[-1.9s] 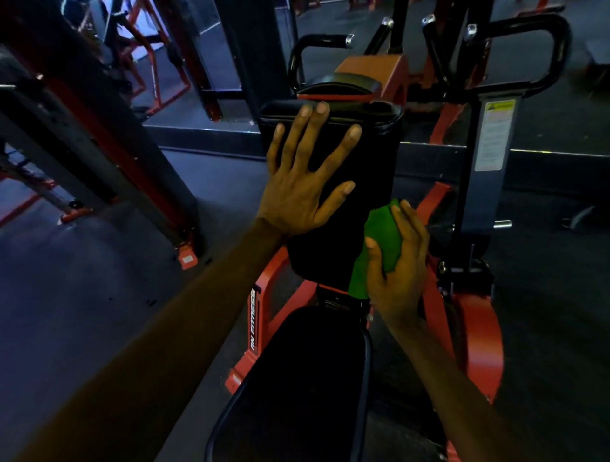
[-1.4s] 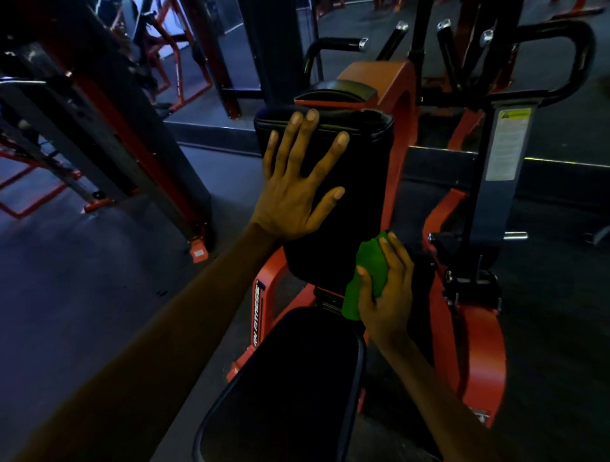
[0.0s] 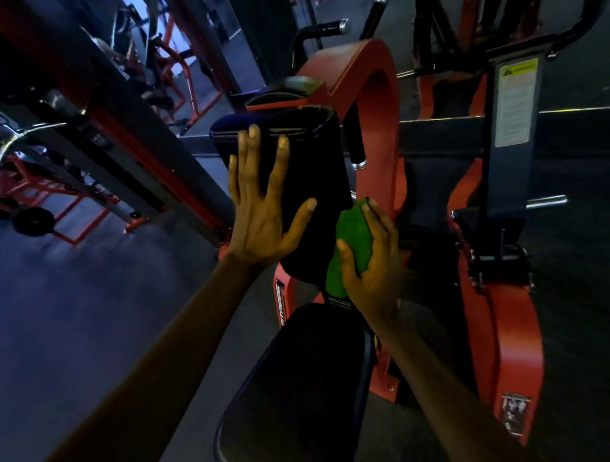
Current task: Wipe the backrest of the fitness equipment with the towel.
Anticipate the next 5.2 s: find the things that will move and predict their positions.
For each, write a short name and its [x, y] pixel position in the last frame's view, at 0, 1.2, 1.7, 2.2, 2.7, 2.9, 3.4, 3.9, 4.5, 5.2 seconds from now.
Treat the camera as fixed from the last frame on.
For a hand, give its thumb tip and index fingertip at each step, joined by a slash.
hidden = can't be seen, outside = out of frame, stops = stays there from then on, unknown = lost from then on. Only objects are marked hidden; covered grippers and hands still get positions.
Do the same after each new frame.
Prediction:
green and black towel: [353, 238] [329, 277] [329, 264] [323, 263] [315, 262] [327, 266] [332, 264] [330, 263] [300, 250] [301, 252]
left hand: [307, 194]/[275, 140] [321, 360]/[311, 329] [321, 361]/[311, 330] [323, 363]/[311, 330] [331, 351]/[312, 325] [330, 352]/[311, 325] [334, 349]/[309, 324] [334, 345]/[310, 324] [329, 336]/[307, 313] [335, 332]/[312, 310]
right hand: [346, 237]/[367, 207] [331, 280]/[312, 263] [323, 300]/[296, 276] [317, 297]/[288, 276] [303, 297]/[276, 276] [320, 308]/[293, 289] [329, 311]/[311, 297] [329, 312]/[312, 299] [295, 294]/[281, 281] [283, 274]/[270, 259]

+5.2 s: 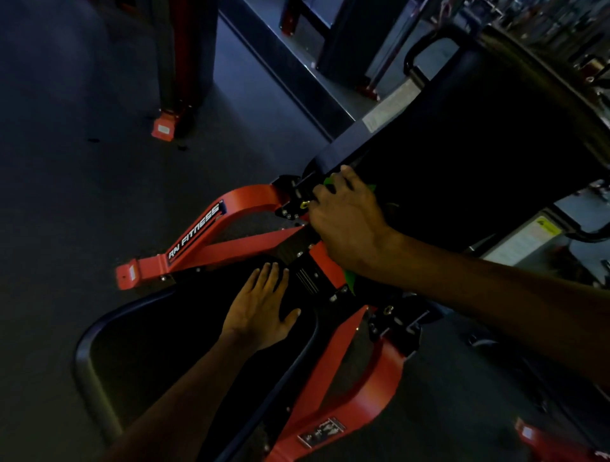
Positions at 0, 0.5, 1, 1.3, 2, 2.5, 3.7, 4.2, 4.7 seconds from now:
green and black towel: [362, 224] [362, 223] [363, 239] [392, 226] [382, 239] [384, 233] [430, 193] [431, 190] [440, 175]
left hand: [299, 308]/[282, 270] [296, 309]/[278, 278] [297, 305]/[281, 270] [298, 303]/[282, 272] [297, 301]/[284, 268] [296, 301]/[281, 269] [309, 279]/[284, 240] [382, 237]/[349, 182] [402, 221]/[371, 162]
right hand: [325, 228]/[318, 201] [325, 213]/[318, 186] [337, 203]/[325, 175] [358, 181]/[349, 150] [343, 188]/[332, 152] [349, 183]/[337, 155] [399, 132]/[389, 89] [408, 126]/[404, 89] [420, 105]/[420, 74]

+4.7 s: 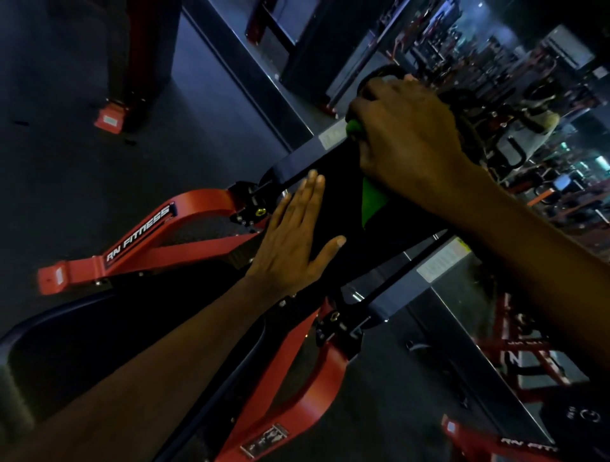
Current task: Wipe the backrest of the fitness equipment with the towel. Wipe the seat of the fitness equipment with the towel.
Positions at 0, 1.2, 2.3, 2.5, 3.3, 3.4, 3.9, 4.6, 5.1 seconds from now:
green and black towel: [373, 195] [398, 201] [435, 260] [450, 272] [574, 360] [590, 376] outside hidden hidden
left hand: [341, 232]/[318, 179] [368, 228]/[338, 164] [370, 223]/[347, 161] [377, 218]/[352, 159] [586, 289]/[550, 260] outside/[572, 279] outside unknown
right hand: [358, 136]/[359, 110] [400, 124]/[398, 95] [454, 190]/[454, 160] [476, 208]/[473, 176] outside outside outside unknown

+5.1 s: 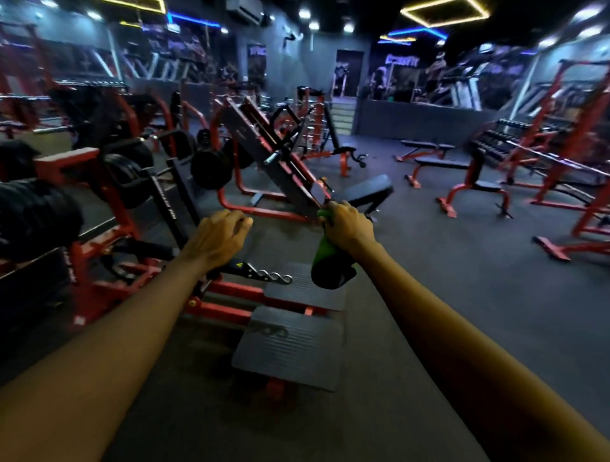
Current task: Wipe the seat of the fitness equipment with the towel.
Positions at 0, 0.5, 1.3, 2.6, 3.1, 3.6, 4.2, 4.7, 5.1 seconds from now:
green and black towel: [329, 252] [390, 258] [447, 233] [449, 179] [436, 171] [425, 162] [417, 158] [412, 153] [410, 153]
left hand: [249, 219]/[242, 228] [334, 213]/[328, 219] [395, 196]/[388, 202] [421, 162]/[414, 170] [413, 156]/[408, 163] [407, 151]/[402, 157] [399, 146]/[395, 152] stops
right hand: [322, 218]/[325, 214] [392, 228]/[395, 228] [446, 209]/[446, 209] [447, 166]/[446, 167] [433, 159]/[433, 160] [422, 153]/[423, 153] [414, 151]/[414, 151] [409, 147]/[410, 147] [407, 146]/[407, 147]

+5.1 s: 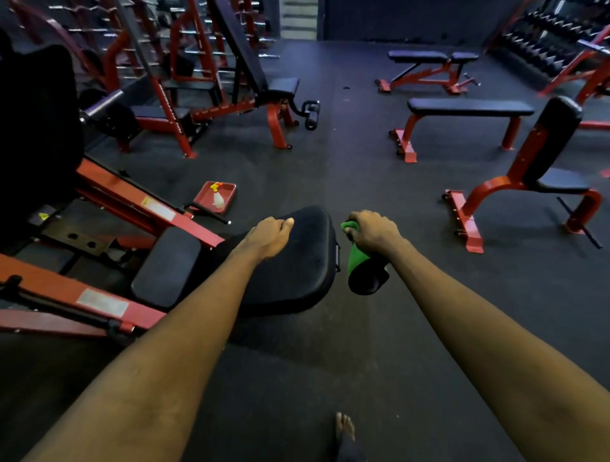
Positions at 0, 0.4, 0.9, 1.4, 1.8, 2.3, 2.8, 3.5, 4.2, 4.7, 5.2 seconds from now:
green and black towel: [361, 260] [354, 221] [321, 193] [303, 196] [319, 223] [322, 261] [319, 256] [317, 238] [322, 269] [324, 271] [322, 274]
left hand: [289, 219]/[287, 235] [295, 198]/[292, 215] [272, 186]/[271, 202] [266, 204]/[268, 220] [287, 245]/[286, 255] [303, 275]/[290, 280] [312, 284]/[298, 289] [312, 282]/[299, 289] [313, 285]/[297, 294] [319, 282]/[293, 297] [321, 282]/[292, 299]
right hand: [348, 226]/[350, 222] [339, 195]/[340, 193] [304, 174]/[304, 174] [284, 186]/[282, 187] [299, 220]/[297, 221] [306, 263]/[298, 263] [313, 253]/[300, 251] [312, 235]/[305, 233] [306, 273]/[296, 273] [311, 279]/[301, 284] [315, 285]/[304, 287]

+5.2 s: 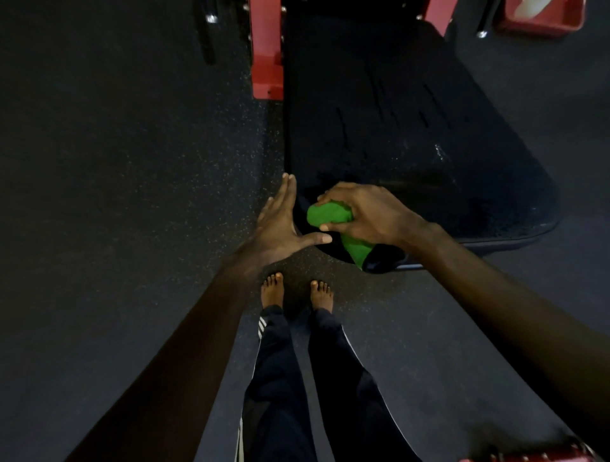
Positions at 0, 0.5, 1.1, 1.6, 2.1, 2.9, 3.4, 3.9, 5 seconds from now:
green and black towel: [351, 238] [366, 236] [361, 236] [393, 255] [385, 218] [368, 215] [409, 240] [425, 262] [353, 277]
left hand: [329, 237]/[291, 175] [329, 236]/[291, 174] [328, 237]/[291, 174] [330, 237]/[291, 174] [342, 221]/[306, 178] [343, 222]/[306, 178] [343, 223]/[306, 179] [340, 222]/[306, 179] [309, 208]/[316, 183]
right hand: [320, 225]/[316, 199] [338, 225]/[330, 201] [331, 221]/[324, 197] [360, 244]/[347, 222] [369, 208]/[377, 170] [350, 196]/[343, 177] [395, 222]/[394, 201] [426, 250]/[432, 226] [347, 276]/[349, 246]

